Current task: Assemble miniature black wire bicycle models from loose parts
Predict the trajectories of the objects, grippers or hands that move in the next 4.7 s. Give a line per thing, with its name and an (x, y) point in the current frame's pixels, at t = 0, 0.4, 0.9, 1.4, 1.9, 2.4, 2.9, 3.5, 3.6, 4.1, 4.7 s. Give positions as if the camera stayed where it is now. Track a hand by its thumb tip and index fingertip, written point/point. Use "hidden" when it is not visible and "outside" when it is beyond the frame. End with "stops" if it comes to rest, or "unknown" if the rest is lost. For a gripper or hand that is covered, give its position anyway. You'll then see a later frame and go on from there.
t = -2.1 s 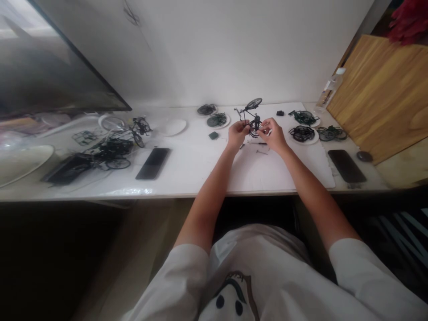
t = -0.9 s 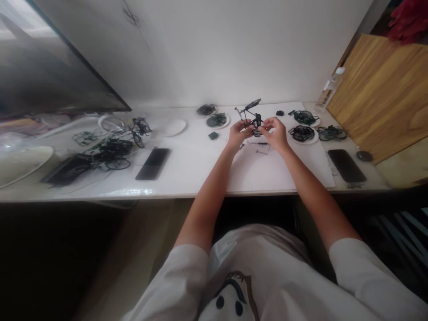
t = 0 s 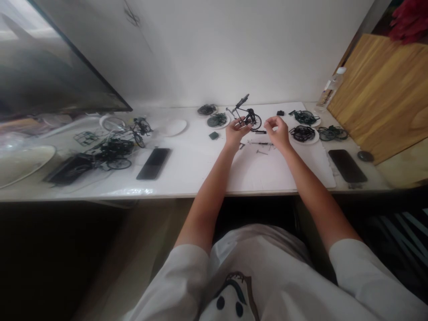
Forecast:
left hand: (252, 125)/(245, 118) (250, 125)/(244, 118) (250, 125)/(243, 118) (251, 125)/(244, 118) (252, 127)/(246, 119) (252, 126)/(245, 119) (250, 124)/(243, 119) (252, 127)/(247, 120) (252, 128)/(247, 120) (254, 128)/(249, 121) (257, 130)/(252, 123)
right hand: (264, 121)/(267, 123) (252, 141)/(251, 141) (250, 146)/(248, 146) (250, 145)/(248, 145) (251, 145)/(252, 145) (255, 139)/(254, 140) (256, 127)/(258, 130) (258, 126)/(258, 127) (258, 127)/(258, 127) (257, 126)/(259, 128) (259, 123)/(265, 132)

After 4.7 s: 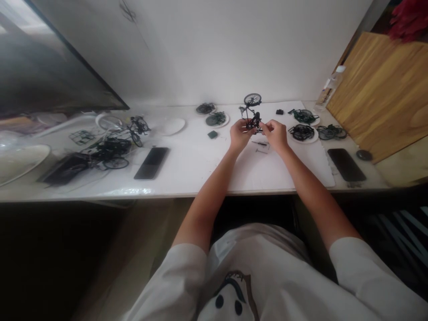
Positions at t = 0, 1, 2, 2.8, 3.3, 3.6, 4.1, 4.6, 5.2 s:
right hand: (258, 122)/(265, 131) (261, 120)/(265, 137) (261, 127)/(263, 135) (259, 127)/(260, 127) (260, 127)/(259, 128) stops

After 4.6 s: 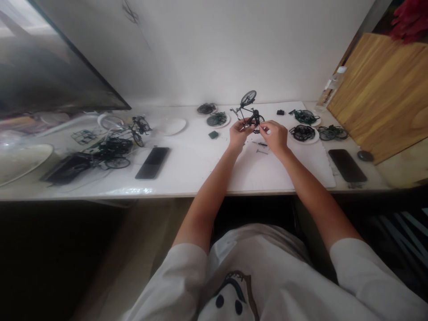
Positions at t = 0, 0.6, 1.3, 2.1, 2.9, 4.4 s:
right hand: (261, 126)/(257, 127) (261, 127)/(257, 128) (259, 124)/(262, 132) (261, 127)/(263, 130) (262, 127)/(263, 135) (260, 133)/(262, 134)

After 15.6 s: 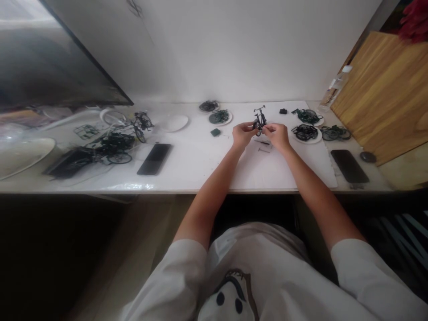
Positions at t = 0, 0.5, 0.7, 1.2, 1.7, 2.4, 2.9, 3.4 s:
left hand: (259, 130)/(255, 124) (259, 129)/(254, 123) (260, 130)/(255, 122) (259, 132)/(256, 123) (262, 130)/(258, 123) (239, 123)/(241, 121) (165, 154)/(156, 152) (170, 157)/(163, 152)

